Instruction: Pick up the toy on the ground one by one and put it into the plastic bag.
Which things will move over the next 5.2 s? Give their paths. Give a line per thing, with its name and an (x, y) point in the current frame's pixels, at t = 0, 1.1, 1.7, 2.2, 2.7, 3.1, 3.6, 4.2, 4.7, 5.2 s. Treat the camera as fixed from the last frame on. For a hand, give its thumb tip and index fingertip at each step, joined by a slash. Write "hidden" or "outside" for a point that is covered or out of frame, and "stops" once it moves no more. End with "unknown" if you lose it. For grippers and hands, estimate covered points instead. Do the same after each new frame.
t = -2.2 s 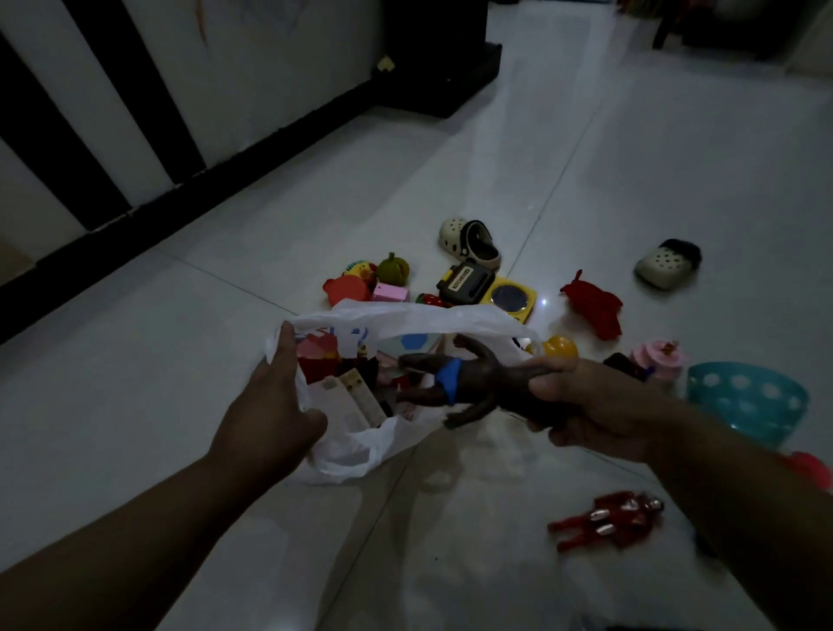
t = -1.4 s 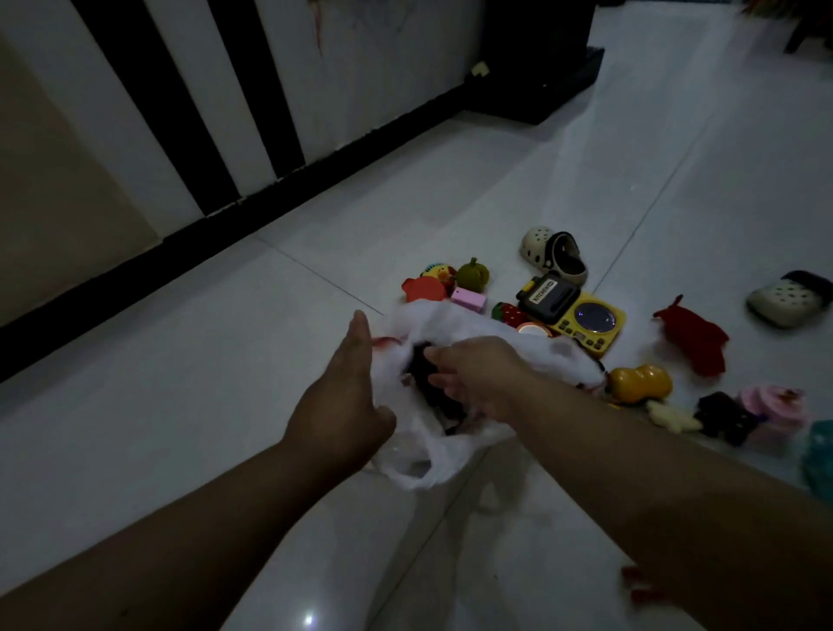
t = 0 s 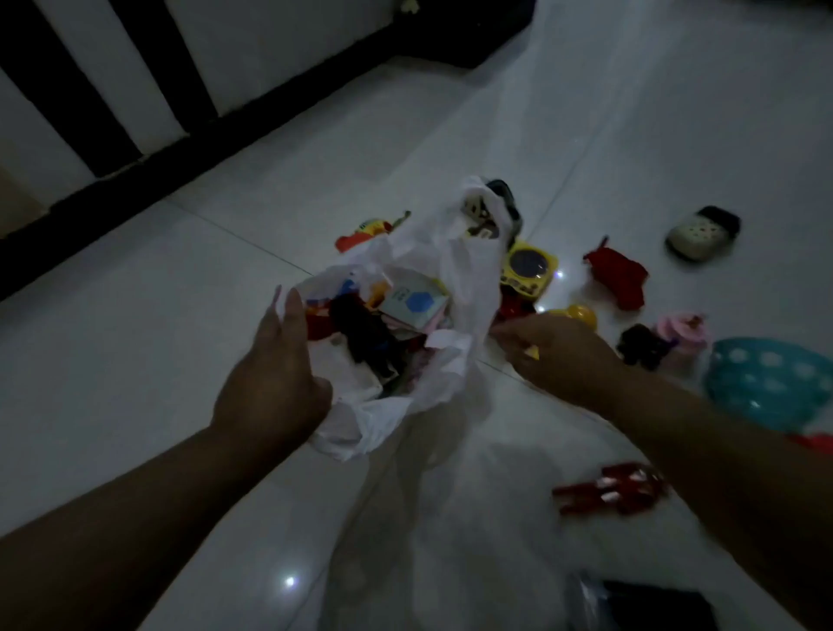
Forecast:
white plastic bag: (397, 325) (391, 326) (383, 332) (368, 327) (388, 345) (383, 341) (356, 343) (350, 346) (328, 347) (90, 254)
red and silver action figure: (614, 490) (526, 368) (448, 361) (381, 371) (400, 408) (400, 408) hidden hidden hidden hidden
small yellow rubber duck: (531, 351) hidden (453, 310) (428, 378) stops
black and silver spray can: (644, 606) (644, 606) (644, 606) (644, 606) (644, 606) (604, 612) (418, 366) (356, 119) stops
left hand: (319, 370)/(285, 279) (310, 368)/(276, 277) (311, 378)/(274, 286) (313, 361)/(268, 273) (337, 401)/(320, 308) (343, 391)/(325, 301) (320, 377)/(292, 283) (305, 366)/(270, 278) (260, 374)/(280, 333) outside/(12, 183)
right hand: (506, 351)/(488, 318) (521, 354)/(508, 332) (442, 380)/(434, 327) (385, 355)/(367, 319) (593, 585)/(568, 499) outside/(582, 565) (408, 391)/(392, 309) (425, 298)/(406, 270) (387, 175)/(396, 181) (139, 29)/outside

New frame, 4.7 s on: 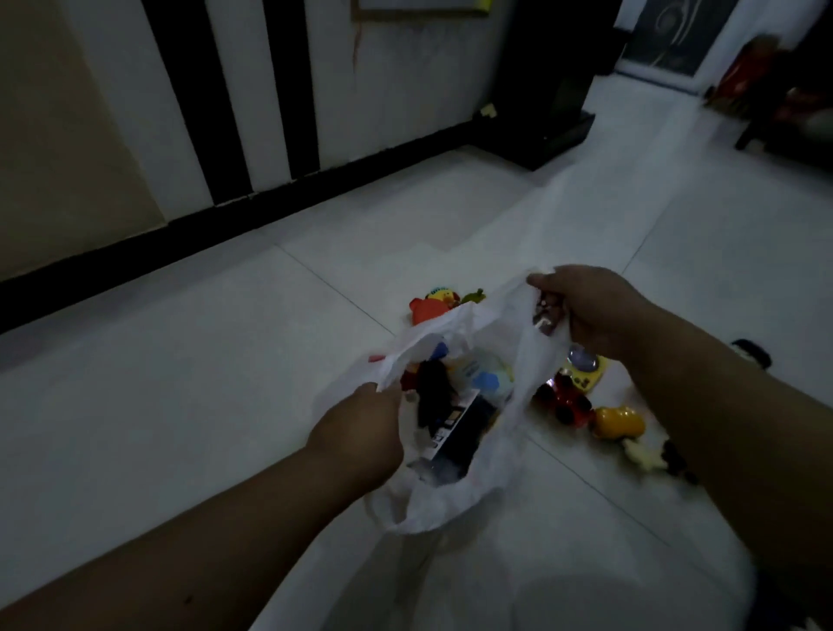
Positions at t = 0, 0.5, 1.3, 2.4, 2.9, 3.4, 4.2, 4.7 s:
white plastic bag: (449, 410) (309, 303) (375, 195) (457, 174) (453, 186) (453, 196) stops
green toy fruit: (474, 298) (474, 298) (474, 298) (474, 298) (474, 298) (472, 298) (447, 233) (449, 179)
left hand: (387, 422)/(400, 386) (227, 299)/(249, 232) (313, 187)/(310, 140) (425, 151)/(437, 134) (422, 170)/(440, 146) stops
right hand: (527, 279)/(536, 287) (407, 159)/(414, 117) (436, 117)/(447, 82) (513, 156)/(536, 132) (489, 199)/(510, 177) (459, 298)/(480, 293) (439, 225)/(444, 233) (477, 217)/(477, 223)

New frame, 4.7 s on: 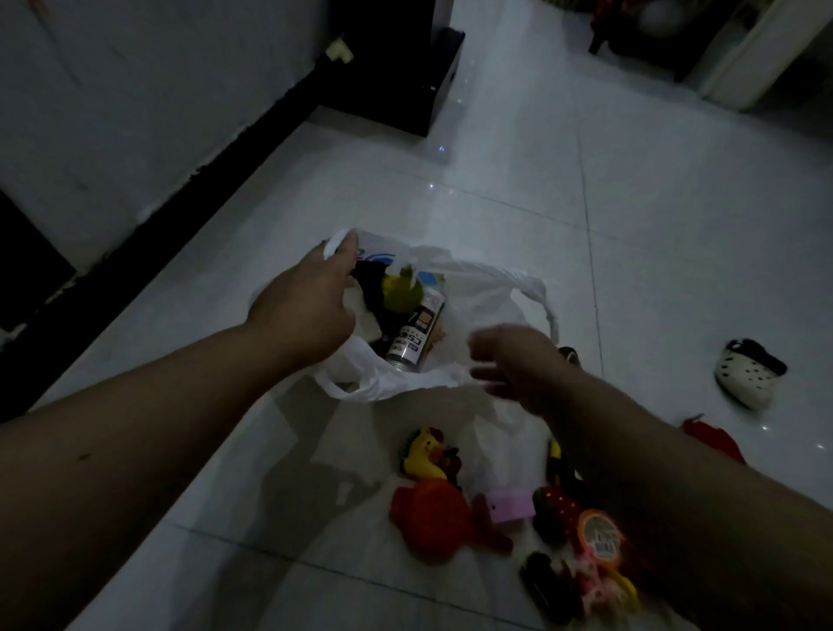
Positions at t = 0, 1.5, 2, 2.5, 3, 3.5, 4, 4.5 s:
yellow toy horse: (428, 455) (486, 551) (437, 330) (365, 299) stops
pink toy block: (509, 505) (490, 502) (448, 435) (394, 349) stops
red toy pan: (432, 519) (432, 519) (432, 519) (432, 519) (434, 518) (452, 482) stops
yellow toy pan lid: hidden hidden hidden hidden hidden (379, 538) (375, 537) (437, 453)
left hand: (343, 300)/(348, 217) (343, 305)/(353, 223) (347, 312)/(353, 226) (361, 307)/(361, 223) (367, 316)/(363, 232) (364, 315)/(362, 228) stops
right hand: (470, 342)/(466, 343) (489, 530)/(480, 492) (433, 341)/(431, 334) (448, 354)/(437, 334) (466, 524)/(462, 505) (486, 517)/(470, 517) (396, 534)/(379, 477) (447, 462)/(443, 447)

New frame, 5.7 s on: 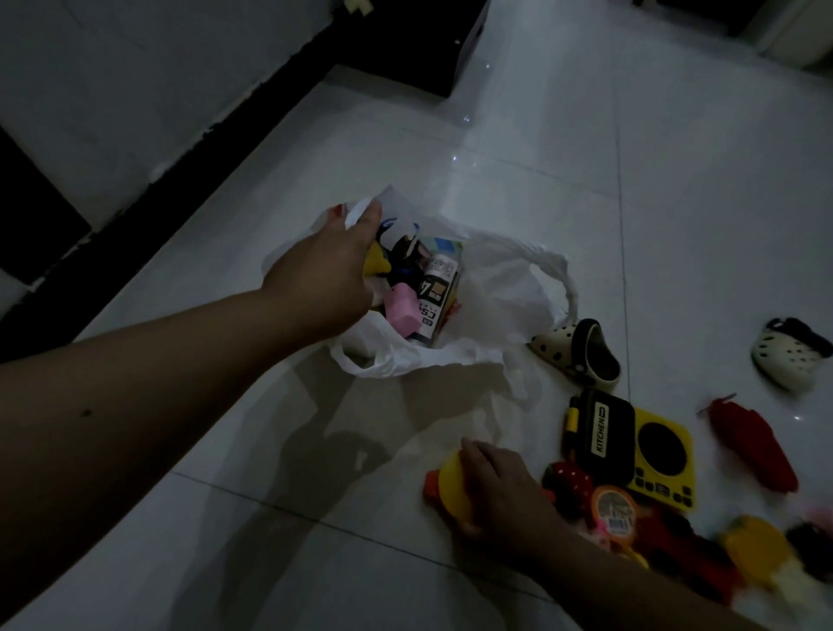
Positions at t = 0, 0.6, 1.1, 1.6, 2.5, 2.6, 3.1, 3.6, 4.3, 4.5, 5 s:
white plastic bag: (432, 289) (433, 288) (419, 283) (420, 290) (431, 298) (431, 297) (430, 295) (412, 283) (431, 298) stops
red toy pan: (440, 489) (448, 485) (388, 268) (403, 292) stops
yellow toy pan lid: (457, 487) (464, 486) (410, 270) (404, 283) stops
red toy strawberry: (568, 485) (568, 485) (568, 485) (568, 485) (569, 459) (554, 525) (484, 396) (401, 241) hidden hidden hidden
small black toy: (561, 553) (561, 553) (561, 553) (561, 553) (561, 553) (561, 553) (534, 544) (395, 263) hidden hidden hidden
small pink doll figure: (612, 551) (612, 551) (612, 551) (612, 551) (612, 551) (612, 551) (612, 551) (612, 551) (612, 551) (612, 551) (566, 524)
left hand: (369, 278)/(372, 185) (373, 277)/(372, 184) (377, 273)/(376, 178) (388, 285)/(381, 191) (387, 291)/(383, 197) (388, 292)/(382, 197) (384, 285)/(381, 196) (383, 280)/(380, 187) (394, 297)/(386, 211) (394, 304)/(386, 218) (410, 308)/(388, 215)
right hand: (447, 518)/(459, 427) (445, 513)/(467, 430) (394, 304)/(414, 253) (485, 348)/(481, 318) (551, 474)/(566, 434) (547, 538)/(547, 485) (508, 524)/(509, 509) (375, 269)/(374, 255) (600, 548)/(597, 479) (575, 543)/(579, 503) (536, 538)/(543, 489)

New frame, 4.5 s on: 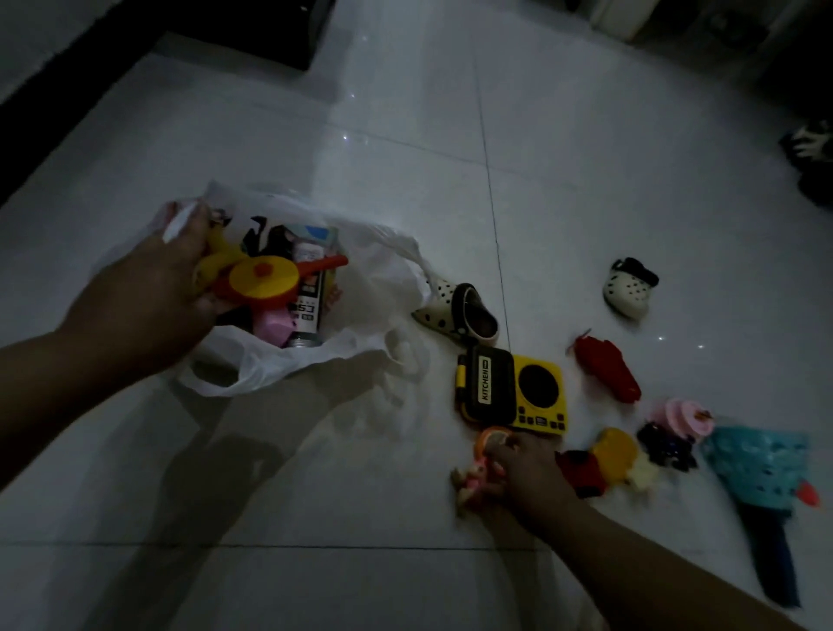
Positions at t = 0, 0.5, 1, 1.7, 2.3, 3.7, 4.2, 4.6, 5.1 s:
white plastic bag: (286, 289) (286, 290) (291, 289) (260, 280) (262, 280) (296, 284) (292, 284) stops
small pink doll figure: (476, 484) (440, 478) (485, 440) (281, 239) (349, 243) (351, 271) stops
round orange and yellow toy with label: (493, 448) (500, 450) (420, 388) (266, 267) (322, 249) (340, 243) stops
yellow and black toy stove: (512, 390) (512, 390) (512, 390) hidden hidden (453, 420) (397, 465) (367, 491) (361, 502)
left hand: (243, 298)/(214, 204) (256, 299)/(215, 201) (236, 294)/(213, 198) (237, 284)/(193, 173) (226, 284)/(183, 173) (243, 289)/(207, 182) (240, 287)/(203, 182) (227, 286)/(196, 181) (238, 286)/(197, 179)
right hand: (470, 490)/(472, 453) (435, 496)/(438, 449) (476, 446)/(499, 426) (229, 268)/(258, 255) (310, 267)/(318, 249) (408, 466)/(429, 399) (416, 454)/(450, 418) (414, 469)/(427, 473) (356, 487)/(332, 425)

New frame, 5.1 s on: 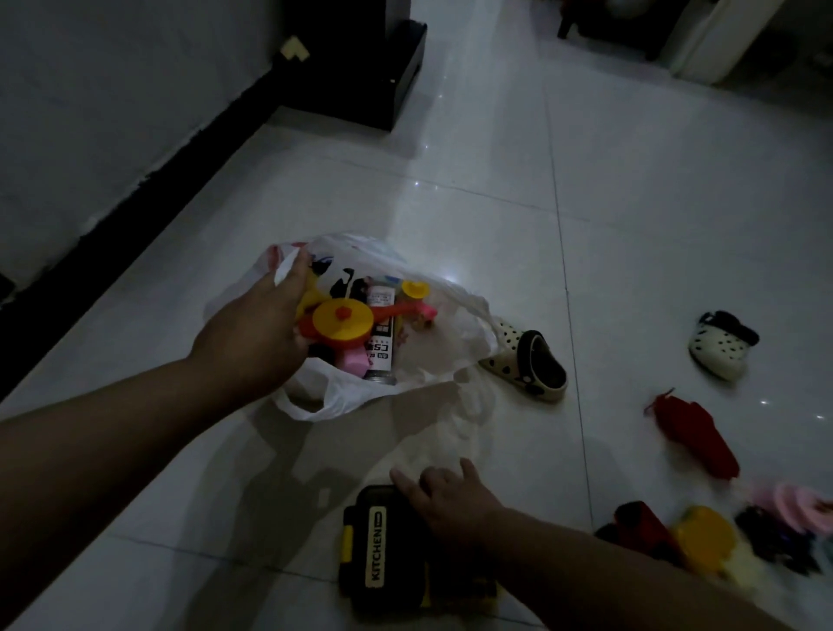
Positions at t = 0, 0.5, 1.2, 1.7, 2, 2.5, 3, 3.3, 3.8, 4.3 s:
white plastic bag: (364, 328) (356, 322) (344, 320) (350, 320) (350, 297) (525, 343) (574, 355) (586, 392) (679, 298) outside
yellow and black toy stove: (416, 549) (466, 415) (354, 275) (543, 341) stops
left hand: (323, 326)/(301, 234) (311, 326)/(301, 232) (299, 330)/(294, 238) (312, 319)/(292, 226) (303, 289)/(296, 198) (433, 256)/(429, 182) (499, 257)/(502, 184) (483, 349)/(471, 294) (663, 114)/outside outside
right hand: (412, 532)/(392, 463) (465, 401)/(451, 381) (349, 295)/(354, 305) (468, 296)/(468, 308) (483, 199)/(485, 211) (658, 141)/(654, 125) (712, 222)/(722, 186) (710, 265)/(714, 228) outside/(820, 100) outside

